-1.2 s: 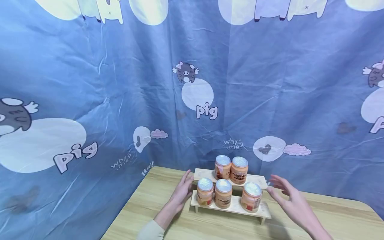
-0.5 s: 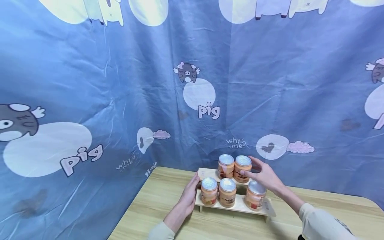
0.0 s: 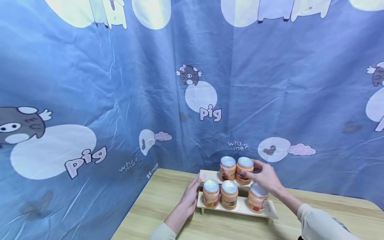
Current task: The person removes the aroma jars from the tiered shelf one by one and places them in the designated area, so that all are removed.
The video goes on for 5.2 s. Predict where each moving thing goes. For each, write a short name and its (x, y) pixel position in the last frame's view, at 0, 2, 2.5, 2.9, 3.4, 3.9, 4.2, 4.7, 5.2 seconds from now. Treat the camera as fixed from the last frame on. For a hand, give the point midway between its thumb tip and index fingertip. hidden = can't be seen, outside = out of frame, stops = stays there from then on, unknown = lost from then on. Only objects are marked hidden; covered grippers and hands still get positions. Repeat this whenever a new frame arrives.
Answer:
orange aroma jar with silver lid: (245, 171) hidden (347, 198) (351, 199) stops

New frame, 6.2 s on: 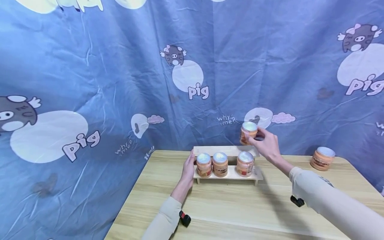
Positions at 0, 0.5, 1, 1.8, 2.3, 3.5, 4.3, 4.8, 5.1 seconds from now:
orange aroma jar with silver lid: (248, 133) (282, 141) (298, 151) (304, 159) (305, 160) (308, 157) stops
orange aroma jar with silver lid: (245, 164) (245, 164) (245, 164) (245, 164) (245, 164) (245, 164) (247, 165) (250, 163) (258, 160)
right hand: (256, 133) (291, 140) (307, 153) (313, 161) (315, 160) (260, 162) (254, 166) (257, 164) (265, 161)

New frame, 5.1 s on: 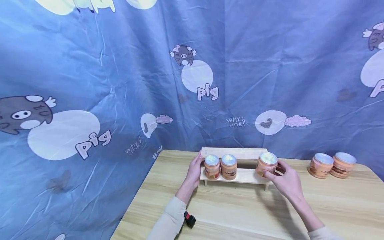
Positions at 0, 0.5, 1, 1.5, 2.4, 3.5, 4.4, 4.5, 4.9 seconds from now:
orange aroma jar with silver lid: (266, 165) (285, 160) (298, 162) (303, 167) (305, 169) stops
right hand: (275, 166) (294, 162) (308, 164) (314, 169) (315, 167) (283, 159) (243, 166) (240, 167) (235, 166)

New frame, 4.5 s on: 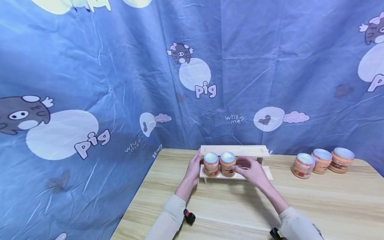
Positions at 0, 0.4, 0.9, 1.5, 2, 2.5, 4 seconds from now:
orange aroma jar with silver lid: (227, 164) (228, 164) (228, 164) (238, 164) (257, 165) (284, 168) (292, 171)
right hand: (239, 164) (234, 163) (234, 163) (243, 164) (265, 165) (294, 168) (301, 169)

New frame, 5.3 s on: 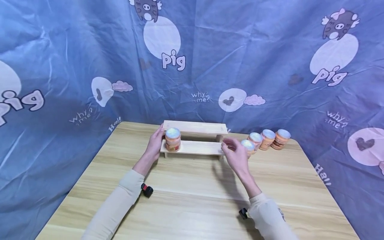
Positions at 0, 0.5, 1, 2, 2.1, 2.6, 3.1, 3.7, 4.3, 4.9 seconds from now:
orange aroma jar with silver lid: (173, 139) (173, 139) (173, 139) (173, 140) (174, 140) (174, 139) (174, 138) (179, 138) (202, 143) (234, 147)
right hand: (227, 142) (206, 143) (190, 144) (181, 143) (181, 142) (180, 142) (179, 141) (185, 141) (209, 146) (242, 151)

